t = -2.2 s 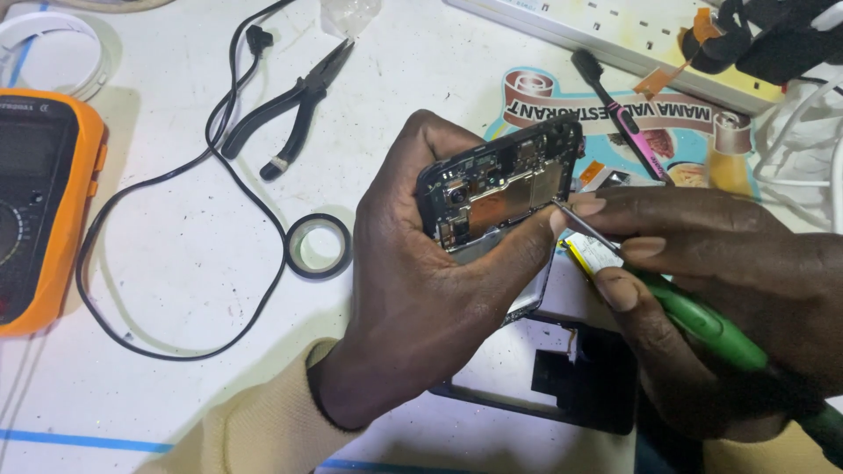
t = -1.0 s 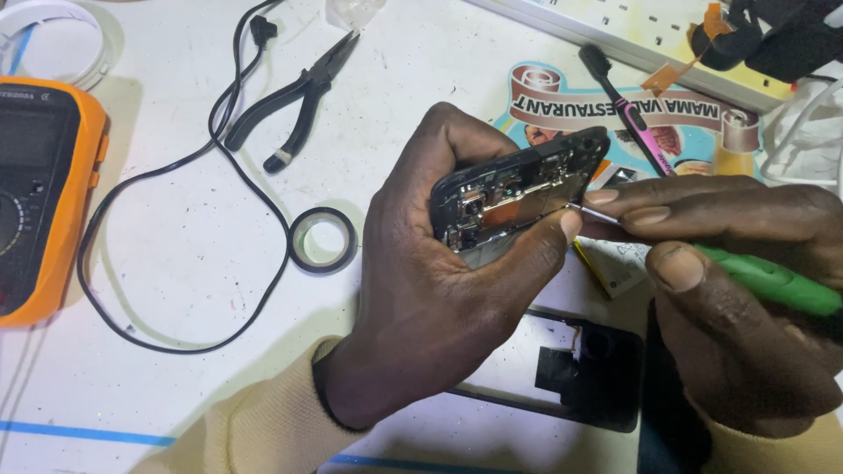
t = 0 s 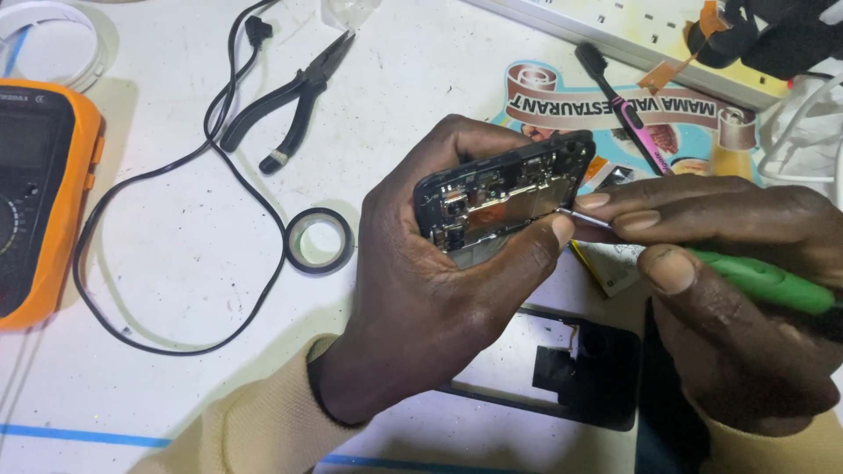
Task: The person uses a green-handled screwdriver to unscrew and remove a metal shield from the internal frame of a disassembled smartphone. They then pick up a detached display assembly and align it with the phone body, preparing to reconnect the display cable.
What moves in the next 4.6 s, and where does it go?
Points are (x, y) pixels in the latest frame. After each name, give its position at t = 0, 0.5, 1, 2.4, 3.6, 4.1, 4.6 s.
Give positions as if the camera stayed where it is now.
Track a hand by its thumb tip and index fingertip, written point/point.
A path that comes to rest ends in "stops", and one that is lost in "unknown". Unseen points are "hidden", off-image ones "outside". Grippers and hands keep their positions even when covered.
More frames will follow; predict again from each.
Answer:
disassembled smartphone body: (502, 208) (503, 211) (503, 212) (505, 222) (512, 249) (521, 271) (565, 243)
green-handled screwdriver: (740, 274) (749, 269) (753, 270) (751, 275) (705, 219) (692, 246) (780, 220)
left hand: (564, 216)/(545, 169) (566, 220)/(552, 174) (568, 219)/(530, 203) (565, 226)/(530, 225) (539, 183)/(542, 166) (551, 199)/(550, 186) (543, 171)/(568, 181)
right hand: (670, 251)/(649, 236) (678, 245)/(658, 222) (684, 240)/(657, 223) (681, 249)/(662, 227) (619, 187)/(592, 175) (596, 217)/(595, 199) (656, 160)/(645, 157)

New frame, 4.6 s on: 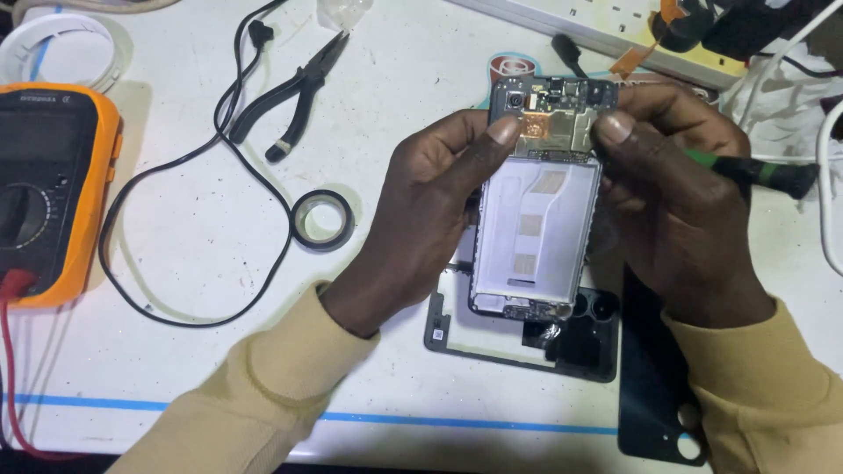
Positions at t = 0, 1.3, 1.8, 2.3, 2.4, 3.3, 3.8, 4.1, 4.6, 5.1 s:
disassembled smartphone body: (540, 198) (473, 139) (430, 120) (434, 114) (448, 115) (420, 97) (405, 97) (460, 95) (449, 117) (416, 113)
green-handled screwdriver: (718, 166) (665, 129) (614, 124) stops
left hand: (514, 130)/(538, 141) (416, 87)/(441, 95) (456, 73)/(451, 60) (390, 45)/(508, 76) (396, 43)/(527, 81) (433, 38)/(435, 99) (432, 78)/(410, 67) (455, 131)/(422, 68) (457, 106)/(451, 62) (429, 90)/(418, 59)
right hand: (613, 121)/(605, 121) (614, 107)/(648, 127) (616, 130)/(625, 97) (560, 165)/(563, 158) (563, 165)/(566, 156) (580, 268)/(567, 248) (558, 241)/(552, 204) (508, 188)/(504, 158) (493, 212)/(497, 198) (597, 146)/(589, 134)

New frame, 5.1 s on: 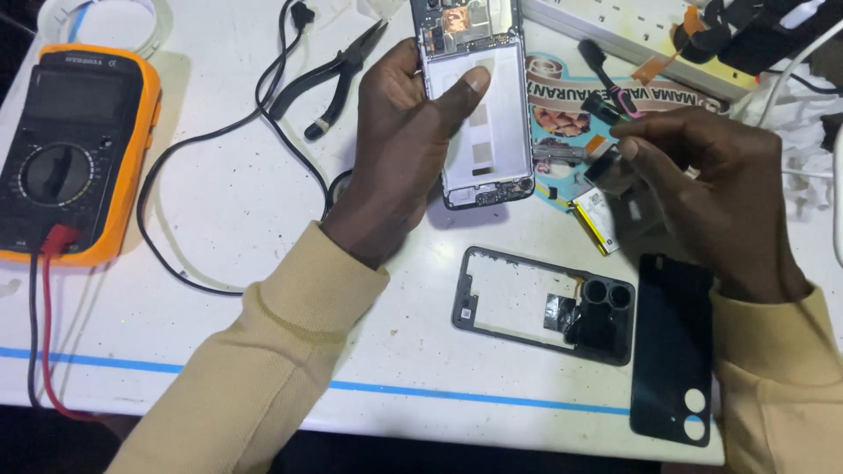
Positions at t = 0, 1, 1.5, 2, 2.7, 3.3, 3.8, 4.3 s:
disassembled smartphone body: (474, 95) (460, 153) (443, 151) (432, 157) stops
display assembly with orange flex cable: hidden hidden hidden hidden (565, 180) (572, 201) (613, 174) (637, 161)
left hand: (488, 74)/(477, 45) (467, 140)/(463, 83) (455, 138)/(448, 78) (615, 172)/(625, 136) (577, 159)/(556, 70) (614, 135)/(604, 113) (624, 187)/(643, 166) (641, 196)/(636, 204)

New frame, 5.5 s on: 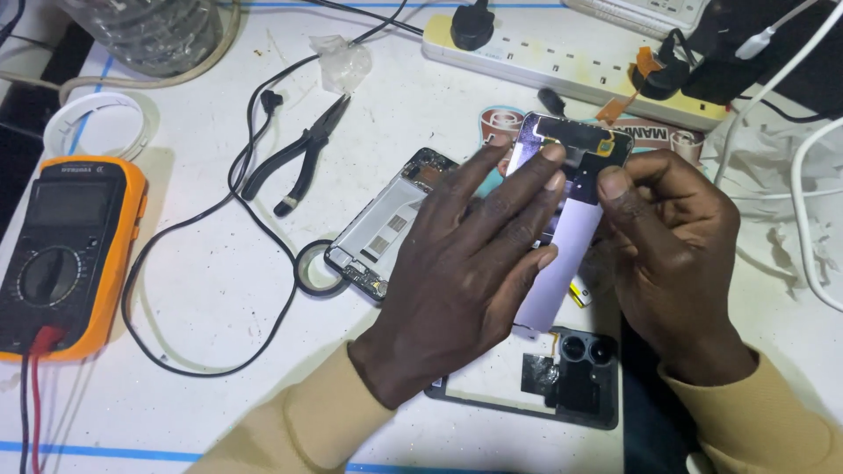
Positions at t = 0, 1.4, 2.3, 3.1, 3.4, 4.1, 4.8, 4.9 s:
disassembled smartphone body: (395, 224) (437, 194) (470, 215) (424, 189) (430, 189) (416, 181) (376, 164) (378, 164)
display assembly with orange flex cable: (560, 224) (644, 119) (682, 161) (570, 210) (618, 197) (629, 216) (573, 235) (573, 233)
left hand: (551, 247)/(563, 181) (424, 144)/(499, 154) (418, 135)/(527, 161) (354, 134)/(469, 130) (363, 134)/(466, 120) (342, 138)/(431, 113) (287, 137)/(367, 97) (287, 137)/(368, 96)
right hand: (609, 179)/(610, 192) (602, 203)/(611, 128) (625, 258)/(587, 163) (542, 312)/(515, 213) (566, 293)/(553, 211) (555, 313)/(565, 246) (513, 322)/(546, 259) (512, 324)/(544, 260)

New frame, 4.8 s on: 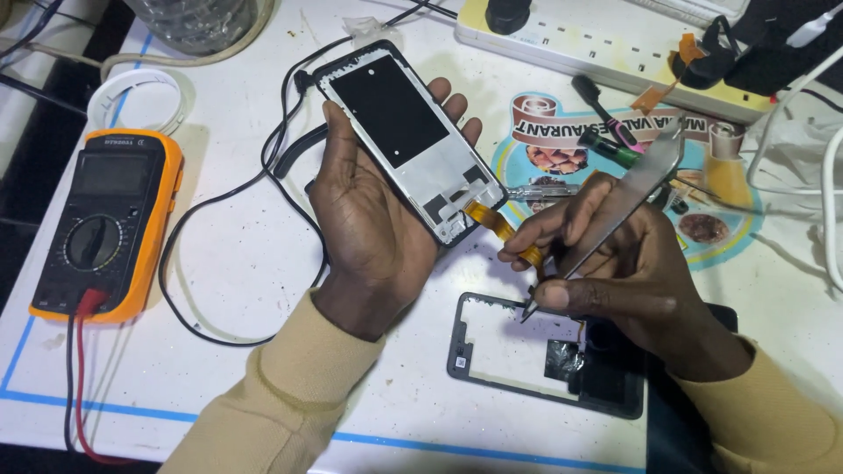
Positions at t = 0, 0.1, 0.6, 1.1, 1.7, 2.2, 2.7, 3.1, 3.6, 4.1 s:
disassembled smartphone body: (411, 142) (412, 142) (461, 142) (492, 154) (539, 144) (593, 143) (566, 184) (569, 167) (550, 145) (521, 147)
display assembly with orange flex cable: (610, 217) (610, 215) (603, 213) (599, 191) (590, 190) (652, 183) (652, 175) (659, 167) (576, 164) (603, 145)
left hand: (328, 109)/(406, 73) (328, 110)/(406, 73) (427, 120)/(457, 68) (482, 133)/(492, 85) (539, 177)/(508, 79) (559, 216)/(567, 194) (554, 209)/(546, 183) (560, 202)/(548, 163) (547, 213)/(523, 128) (527, 192)/(531, 130)
right hand: (544, 303)/(579, 241) (543, 304)/(578, 242) (546, 289)/(576, 240) (581, 263)/(542, 155) (567, 258)/(532, 166) (641, 236)/(558, 166) (641, 246)/(539, 190) (650, 244)/(541, 180) (562, 243)/(554, 161) (585, 208)/(589, 170)

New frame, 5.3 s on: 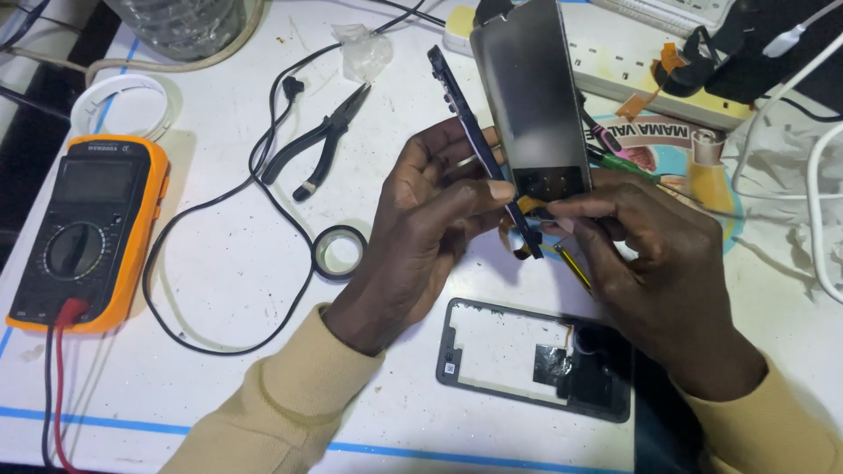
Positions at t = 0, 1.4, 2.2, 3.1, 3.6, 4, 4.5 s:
disassembled smartphone body: (483, 151) (467, 148) (470, 146) (433, 153) (443, 169) (459, 176) (448, 176)
display assembly with orange flex cable: (533, 112) (476, 135) (477, 133) (442, 162) (450, 179) (463, 186) (452, 186)
left hand: (503, 190)/(477, 127) (490, 203)/(477, 101) (493, 194)/(470, 104) (432, 131)/(468, 108) (383, 120)/(500, 142) (411, 124)/(490, 130) (392, 123)/(480, 129)
right hand: (570, 219)/(559, 210) (555, 264)/(549, 198) (554, 254)/(539, 198) (508, 243)/(497, 215) (497, 253)/(491, 235) (505, 256)/(499, 245) (495, 262)/(492, 225)

